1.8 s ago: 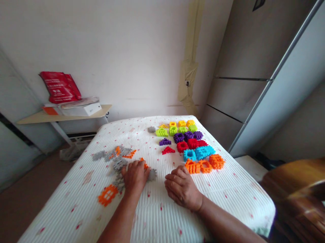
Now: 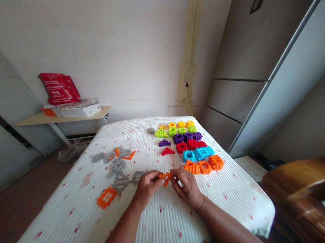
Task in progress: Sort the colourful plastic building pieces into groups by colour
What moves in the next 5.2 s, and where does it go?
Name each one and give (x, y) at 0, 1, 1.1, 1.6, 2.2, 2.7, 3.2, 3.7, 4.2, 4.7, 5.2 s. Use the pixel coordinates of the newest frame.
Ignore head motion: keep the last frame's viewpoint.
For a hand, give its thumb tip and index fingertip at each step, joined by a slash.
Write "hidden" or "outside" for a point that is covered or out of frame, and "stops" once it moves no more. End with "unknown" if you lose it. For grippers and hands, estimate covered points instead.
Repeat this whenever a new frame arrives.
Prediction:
orange triangle piece: (167, 177) (164, 177) (165, 175) (165, 174) (165, 174) (165, 174) (180, 165) (192, 162) (189, 165) stops
left hand: (165, 179)/(165, 180) (163, 175)/(163, 177) (163, 176)/(163, 174) (162, 179)/(163, 171) (162, 180)/(162, 174) (162, 180)/(162, 175) (162, 181)/(162, 178) (162, 179)/(161, 178) (161, 179)/(162, 178) (153, 176)/(154, 175) (100, 181)/(101, 178)
right hand: (173, 180)/(170, 173) (170, 182)/(166, 176) (171, 181)/(167, 175) (172, 179)/(169, 174) (172, 179)/(169, 174) (171, 179)/(168, 172) (185, 171)/(182, 165) (198, 166)/(196, 162) (194, 168)/(192, 165) (196, 169)/(194, 163) (179, 184)/(174, 179)

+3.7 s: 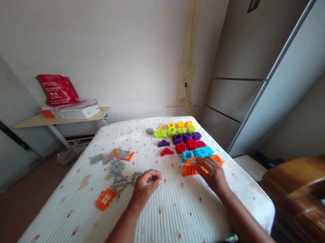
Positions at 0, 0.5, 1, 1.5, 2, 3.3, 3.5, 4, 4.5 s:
left hand: (161, 180)/(160, 179) (160, 179)/(161, 178) (152, 177)/(153, 176) (99, 182)/(99, 180) (111, 176)/(113, 173) (100, 181)/(103, 179) (104, 189)/(106, 184) (108, 192)/(108, 186) (114, 169)/(114, 165)
right hand: (197, 166)/(195, 162) (193, 168)/(191, 165) (195, 170)/(193, 163) (178, 184)/(173, 180) (146, 194)/(146, 188) (146, 186)/(147, 190) stops

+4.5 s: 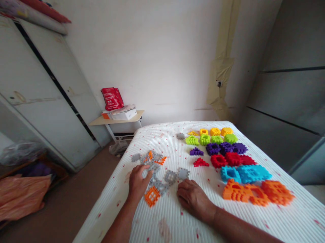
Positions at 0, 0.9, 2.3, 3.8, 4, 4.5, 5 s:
grey solid square piece: (183, 173) (183, 173) (177, 185) (180, 137) (179, 137) (177, 137) (170, 142)
grey solid square piece: (181, 136) (181, 136) (181, 136) hidden hidden (177, 139) (170, 143)
left hand: (151, 171)/(150, 167) (151, 171)/(149, 166) (171, 185)/(177, 181) (153, 171)/(151, 166) stops
right hand: (179, 196)/(181, 201) (187, 189)/(183, 181) (185, 189)/(178, 182) (179, 135)/(179, 132) unknown

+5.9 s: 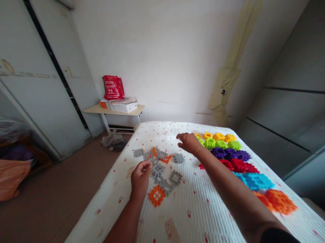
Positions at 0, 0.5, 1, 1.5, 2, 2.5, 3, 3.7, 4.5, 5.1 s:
grey window square piece: (162, 155) (162, 155) (162, 155) (168, 171) (187, 170) (185, 173) (182, 173) (184, 175) stops
grey window square piece: (158, 171) (158, 171) (158, 171) (158, 171) (158, 171) (158, 171) (158, 171) (160, 168) (180, 181) (183, 173)
grey window square piece: (175, 178) (175, 178) (175, 178) (175, 178) (175, 178) (173, 181) (172, 184) stops
left hand: (151, 166)/(150, 164) (150, 166)/(150, 165) (151, 166)/(151, 164) (163, 173)/(162, 174) (175, 183)/(178, 174) (175, 189)/(178, 183) (165, 177)/(167, 175) (158, 173)/(159, 162) (171, 185)/(176, 174) (162, 176)/(164, 178)
right hand: (179, 145)/(177, 140) (164, 159)/(163, 155) (164, 153)/(164, 155) (169, 175)/(166, 165) (189, 176)/(184, 166) (188, 178)/(185, 172) (184, 178)/(182, 172) (188, 180)/(187, 182) (183, 187)/(181, 172) (186, 180)/(184, 169)

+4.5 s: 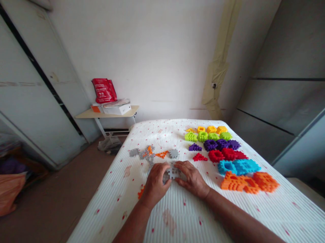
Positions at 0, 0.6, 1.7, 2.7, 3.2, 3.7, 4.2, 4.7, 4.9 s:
grey window square piece: (173, 173) (176, 166) stops
grey window square piece: (166, 177) (166, 177) (166, 177) (166, 177) (168, 178) (168, 174) (169, 178) (175, 166) (176, 167)
left hand: (166, 178)/(170, 168) (157, 171)/(160, 173) (167, 184)/(169, 183) (167, 184)/(167, 184) (167, 183)/(167, 184) (164, 170)/(166, 174) (167, 171)/(167, 177) (164, 170)/(165, 174) (164, 170)/(165, 175)
right hand: (177, 179)/(174, 166) (180, 172)/(178, 163) (177, 172)/(175, 165) (179, 171)/(176, 163) (178, 171)/(175, 167) (174, 180)/(171, 167) (172, 185)/(169, 168) (177, 175)/(175, 161) (177, 175)/(175, 162)

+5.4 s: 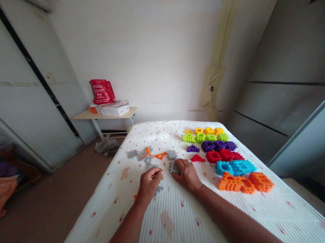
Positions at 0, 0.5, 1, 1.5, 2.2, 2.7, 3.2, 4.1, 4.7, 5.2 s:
grey triangle piece: hidden hidden hidden hidden hidden (156, 174) (155, 173) (162, 173) (172, 184) (173, 185)
left hand: (162, 171)/(163, 177) (162, 171)/(163, 177) (162, 171)/(163, 177) (162, 171)/(163, 176) (158, 172)/(157, 162) (156, 173)/(158, 170) (152, 175)/(154, 173) (157, 168)/(157, 179) (169, 179)/(163, 190) (168, 178)/(166, 190)
right hand: (175, 174)/(174, 162) (175, 174)/(174, 160) (178, 173)/(175, 162) (177, 173)/(174, 162) (177, 174)/(174, 163) (176, 174)/(174, 163) (176, 174)/(174, 163) (173, 177)/(170, 169) (178, 184)/(176, 183) (181, 183)/(180, 183)

